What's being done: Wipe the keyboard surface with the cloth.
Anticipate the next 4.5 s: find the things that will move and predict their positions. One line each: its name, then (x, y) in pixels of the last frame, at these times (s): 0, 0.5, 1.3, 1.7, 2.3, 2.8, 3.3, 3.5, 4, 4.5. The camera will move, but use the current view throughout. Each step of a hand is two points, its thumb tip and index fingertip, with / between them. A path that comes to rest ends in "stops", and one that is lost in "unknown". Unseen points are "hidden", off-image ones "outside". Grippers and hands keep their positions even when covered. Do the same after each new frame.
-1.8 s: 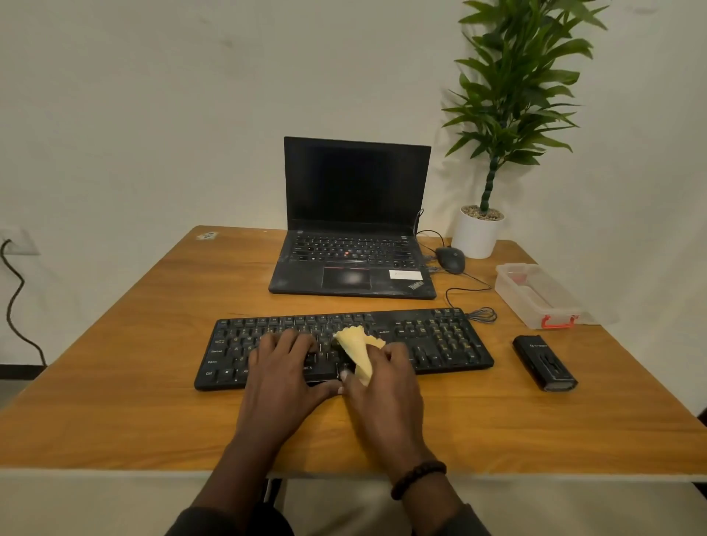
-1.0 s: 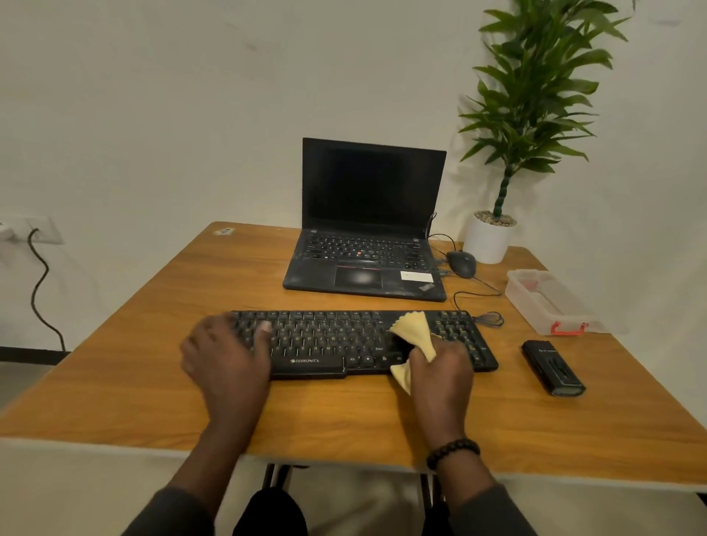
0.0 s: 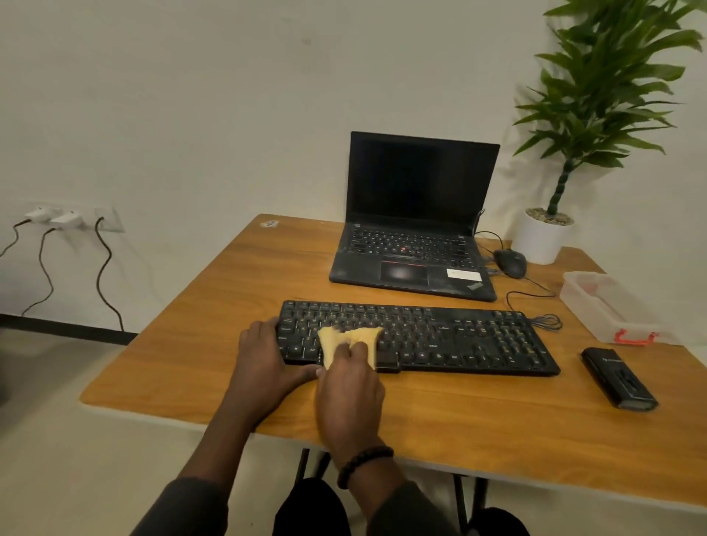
yellow cloth: (349, 339) (342, 337) (284, 288) (316, 286) (322, 302) (358, 310) (416, 313) (403, 298) (387, 333) (403, 315)
left hand: (320, 366)/(282, 315) (318, 370)/(276, 313) (320, 352)/(284, 311) (305, 337)/(289, 335) (327, 349)/(291, 319) stops
right hand: (328, 358)/(343, 333) (321, 355)/(342, 331) (293, 302)/(287, 280) (330, 292)/(324, 273) (333, 302)/(318, 285) (377, 301)/(355, 297) (432, 307)/(414, 298) (417, 296)/(405, 285) (413, 337)/(383, 322) (431, 326)/(398, 300)

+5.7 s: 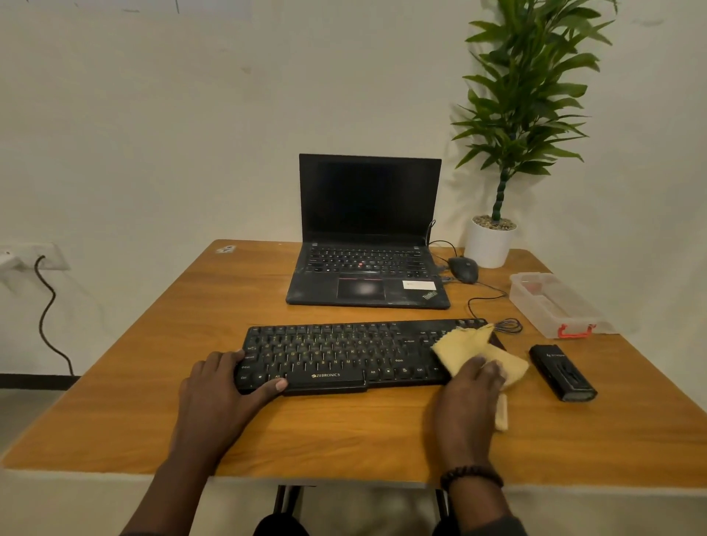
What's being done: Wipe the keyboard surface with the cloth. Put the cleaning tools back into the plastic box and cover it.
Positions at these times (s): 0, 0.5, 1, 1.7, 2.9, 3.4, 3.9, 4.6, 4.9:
yellow cloth: (475, 353) (263, 356) (277, 326) (521, 297) (588, 377) (615, 379) stops
black keyboard: (372, 354) (372, 354) (372, 354) (372, 354) (372, 354) (372, 354) (373, 349) (366, 255) (360, 272)
left hand: (281, 378)/(243, 357) (200, 351)/(231, 361) (283, 379)/(262, 359) (278, 375)/(256, 366) (530, 327)/(524, 322) (452, 331)/(448, 321) (273, 344)/(240, 354) (263, 224)/(260, 255) (273, 241)/(276, 271)
right hand: (459, 388)/(488, 354) (238, 381)/(231, 359) (298, 327)/(271, 316) (541, 290)/(539, 290) (622, 377)/(645, 374) (551, 332)/(544, 336) (477, 330)/(499, 341) (473, 232)/(487, 249) (452, 257)/(470, 270)

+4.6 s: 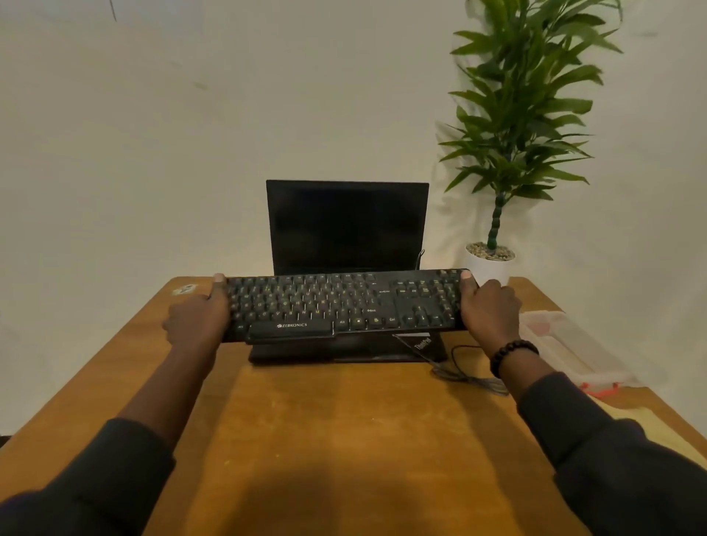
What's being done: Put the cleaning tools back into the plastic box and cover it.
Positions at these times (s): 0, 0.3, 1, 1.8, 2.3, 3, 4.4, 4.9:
yellow cloth: (646, 428) (646, 428) (646, 428) (628, 441) (694, 429) (649, 473) (608, 334) (620, 339)
black keyboard: (342, 303) (337, 323) (330, 322) stops
left hand: (212, 271)/(214, 306) (229, 288)/(237, 320) (352, 373)/(350, 374) (573, 465)/(581, 462) outside/(699, 414) (611, 384)/(641, 424) (556, 299)/(550, 289) (565, 312)/(562, 311)
right hand: (469, 271)/(485, 289) (445, 297)/(466, 310) (472, 396)/(467, 404) (701, 465)/outside outside/(701, 385) (652, 458)/(634, 437) (614, 343)/(627, 327) (598, 332)/(604, 327)

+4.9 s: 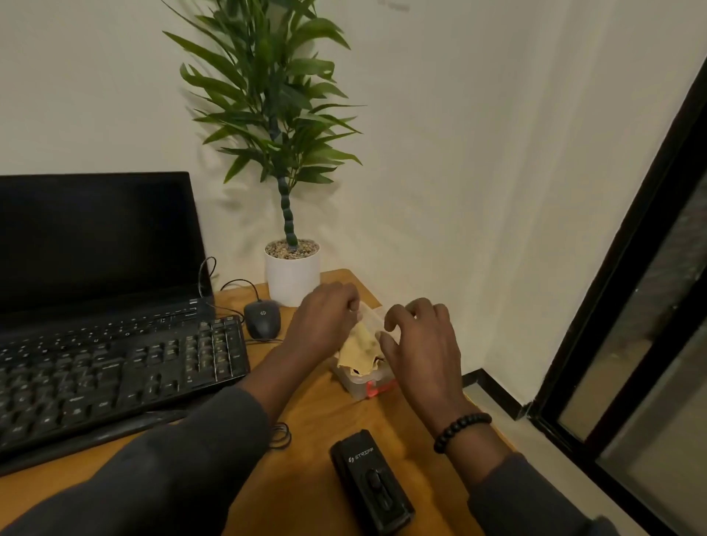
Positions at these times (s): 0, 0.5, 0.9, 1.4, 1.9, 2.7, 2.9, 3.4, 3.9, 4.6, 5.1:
yellow cloth: (361, 348) (346, 354) (346, 354) (346, 354) (346, 354) (346, 354) (346, 354) hidden hidden hidden hidden
black rectangular cleaning tool: (371, 481) (371, 481) (361, 485) (372, 390) (344, 338) (354, 349) stops
clear plastic lid: (415, 354) (415, 354) (415, 354) hidden hidden (417, 347) (415, 344) (385, 291) (359, 330) (358, 338) (359, 341)
left hand: (357, 307)/(354, 307) (364, 358)/(346, 362) (335, 372)/(330, 375) (336, 349)/(338, 372) (339, 356)/(337, 379) (344, 355)/(339, 374) (345, 356)/(342, 371) (335, 355)/(334, 359) (344, 350)/(330, 352) (348, 355)/(326, 338) (341, 356)/(335, 343)
right hand: (379, 328)/(386, 320) (351, 368)/(371, 374) (335, 455)/(368, 418) (353, 408)/(381, 354) (344, 345)/(355, 322) (444, 354)/(446, 371) (441, 356)/(443, 363) (403, 308)/(402, 293) (368, 376)/(362, 359) (402, 322)/(396, 323) (397, 331)/(396, 354)

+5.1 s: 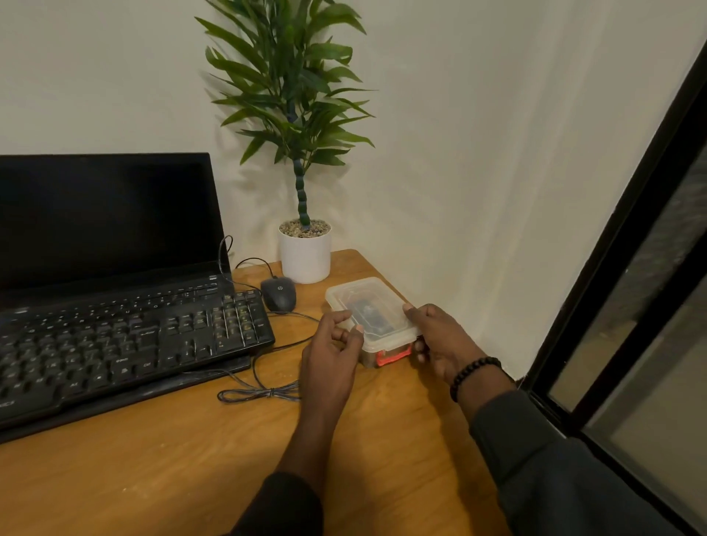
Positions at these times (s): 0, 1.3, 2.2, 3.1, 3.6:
clear plastic box with red latches: (372, 326) (372, 326) (370, 314) (370, 316) (372, 311)
left hand: (358, 324)/(351, 312) (368, 326)/(366, 319) (335, 281)/(337, 281) (325, 307)/(330, 312) (335, 323)/(337, 329)
right hand: (407, 302)/(405, 324) (389, 326)/(390, 306) (359, 352)/(376, 316) (359, 353)/(390, 305) (366, 345)/(421, 291)

